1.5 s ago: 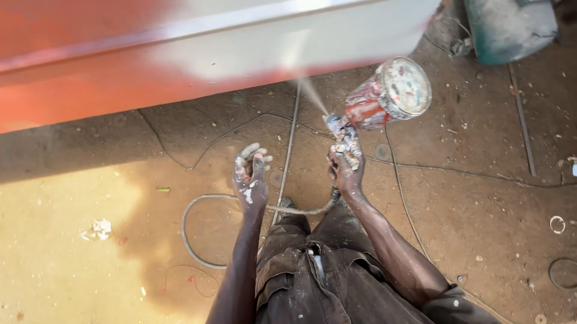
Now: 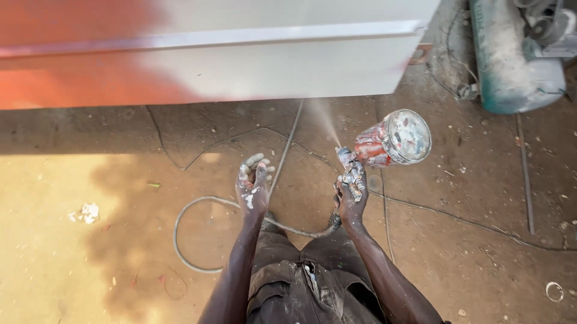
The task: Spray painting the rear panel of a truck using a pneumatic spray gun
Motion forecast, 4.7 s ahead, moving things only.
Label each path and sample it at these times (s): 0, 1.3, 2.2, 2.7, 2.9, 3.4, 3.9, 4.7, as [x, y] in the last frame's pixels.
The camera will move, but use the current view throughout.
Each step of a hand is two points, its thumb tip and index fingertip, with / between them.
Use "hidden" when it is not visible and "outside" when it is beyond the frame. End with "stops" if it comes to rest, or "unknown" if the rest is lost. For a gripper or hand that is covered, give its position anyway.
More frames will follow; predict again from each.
paint-stained pneumatic spray gun: [374, 150] [499, 133] outside outside [527, 61] [521, 89] outside outside
long gray air hose: [284, 228] [356, 205] [518, 142] [467, 170] [422, 194] [422, 189] [390, 166] [414, 133]
left hand: [262, 163]/[261, 157] [353, 136]/[353, 132] [449, 109]/[449, 99] [461, 133]/[458, 130] [461, 138]/[461, 136] [446, 143]/[446, 140] [431, 138]/[423, 135] [394, 153]/[386, 139]
right hand: [338, 182]/[346, 172] [448, 157]/[454, 149] outside [535, 68]/[527, 74] [486, 108]/[476, 101] [479, 123]/[483, 116] [514, 79]/[508, 71] outside

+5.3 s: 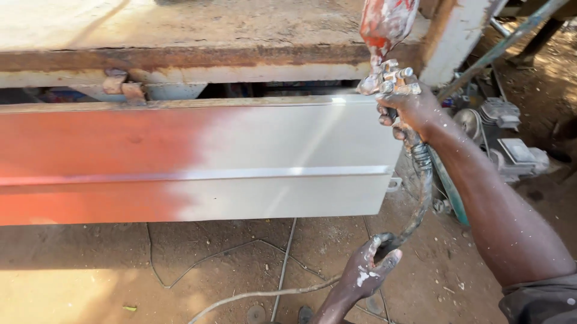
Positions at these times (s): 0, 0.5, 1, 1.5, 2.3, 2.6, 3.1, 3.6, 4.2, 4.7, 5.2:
paint-stained pneumatic spray gun: [382, 52] [195, 50] [358, 45] [454, 74] [27, 99] [7, 117] [123, 61] outside outside [12, 89] outside
long gray air hose: [399, 239] [258, 211] [298, 241] [326, 243] [26, 267] outside [76, 246] outside outside outside outside
left hand: [399, 252]/[393, 238] [278, 216]/[277, 206] [265, 243]/[280, 238] [276, 238]/[288, 236] [69, 260]/[85, 258] [61, 273]/[73, 272] [73, 186]/[99, 177] outside/[1, 139] outside outside outside
right hand: [378, 100]/[371, 91] [204, 98]/[207, 91] [340, 98]/[341, 93] [415, 128]/[423, 123] [10, 159]/[26, 158] outside [110, 111]/[138, 95] outside/[12, 93] outside outside/[37, 109] outside

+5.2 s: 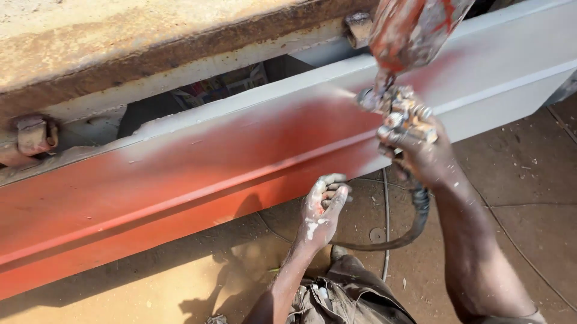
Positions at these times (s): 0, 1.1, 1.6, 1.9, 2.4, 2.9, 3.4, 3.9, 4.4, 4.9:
paint-stained pneumatic spray gun: [399, 67] outside [408, 166] [379, 166] [499, 170] [346, 198] [556, 173] [490, 168] outside outside
long gray air hose: [388, 246] [431, 230] [369, 270] [361, 275] [321, 253] [342, 306] [386, 244] [377, 285] [456, 249] [453, 242]
left hand: [344, 190]/[344, 180] [389, 203]/[390, 200] [360, 214]/[356, 202] [347, 252]/[352, 257] [383, 265]/[382, 249] [340, 279]/[348, 285] [476, 269]/[456, 235] [474, 268]/[464, 254] [544, 254]/[532, 237] [547, 239]/[525, 218]
right hand: [378, 136]/[392, 126] [508, 172]/[512, 165] [371, 214]/[363, 202] [349, 224]/[351, 209] [428, 202]/[431, 204] [325, 250]/[323, 242] [479, 198]/[498, 198] [455, 219]/[455, 205] [534, 189]/[531, 181] [549, 175]/[549, 172]

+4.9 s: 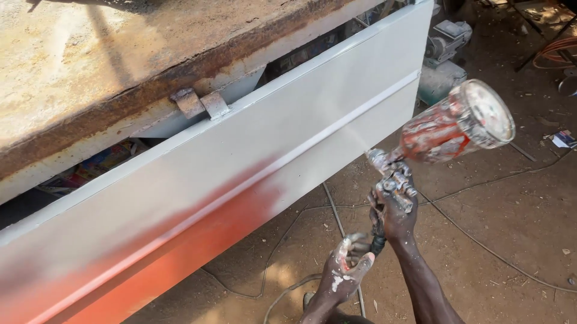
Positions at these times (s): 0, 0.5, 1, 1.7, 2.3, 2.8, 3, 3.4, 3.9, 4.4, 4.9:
paint-stained pneumatic spray gun: [422, 144] [253, 229] [263, 232] [208, 262] [353, 206] [230, 255] [180, 289] [284, 229] [337, 222] [205, 290] [256, 265]
long gray air hose: [311, 278] outside outside outside outside outside outside outside outside outside outside
left hand: [373, 255]/[365, 236] outside/[257, 322] outside outside outside/[276, 303] outside outside outside outside/[295, 311] outside outside
right hand: [379, 189]/[381, 186] [241, 287]/[247, 277] [238, 293]/[247, 277] [194, 322]/[202, 307] [338, 248]/[329, 236] [213, 318]/[225, 297] outside [265, 279]/[270, 270] [312, 266]/[322, 255] outside [244, 318]/[257, 297]

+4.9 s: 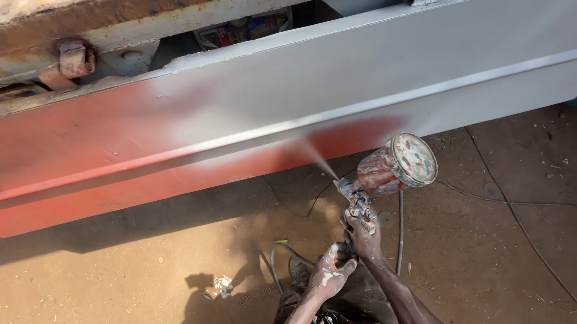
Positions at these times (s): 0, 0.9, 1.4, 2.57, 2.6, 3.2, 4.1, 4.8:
paint-stained pneumatic spray gun: [377, 180] [375, 181] [324, 195] [352, 197] [340, 199] [328, 203] [438, 204] [393, 221]
long gray air hose: [293, 252] [295, 252] [260, 280] [278, 266] [267, 264] [253, 281] [331, 267] [286, 267]
left hand: [354, 261]/[334, 246] [357, 260]/[337, 245] [321, 276]/[301, 264] [335, 272]/[330, 266] [326, 274]/[322, 272] [312, 281]/[300, 270] [396, 270]/[394, 259] [335, 288]/[332, 267]
right hand: [353, 220]/[365, 208] [349, 220]/[357, 211] [311, 239]/[320, 227] [326, 233]/[334, 224] [319, 236]/[328, 223] [305, 240]/[309, 236] [403, 233]/[416, 230] [357, 241]/[368, 239]

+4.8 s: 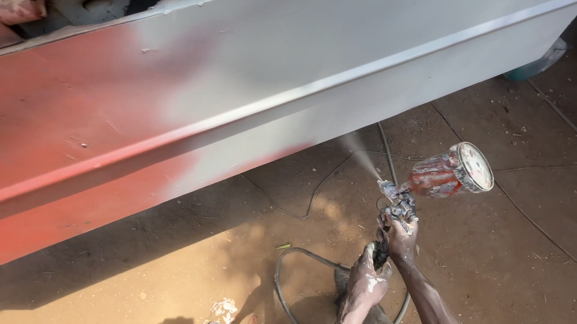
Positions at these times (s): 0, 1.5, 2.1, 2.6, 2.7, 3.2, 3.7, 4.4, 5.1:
paint-stained pneumatic spray gun: [426, 183] [386, 189] [296, 34] outside outside outside outside outside outside
long gray air hose: [316, 257] [262, 283] [244, 234] outside outside [102, 281] outside outside outside
left hand: [386, 265]/[374, 243] [323, 271]/[318, 250] [251, 256]/[250, 211] outside outside/[58, 96] outside/[8, 57] outside outside outside
right hand: [389, 214]/[399, 210] [343, 217]/[353, 215] [246, 147]/[251, 124] outside outside outside outside outside outside

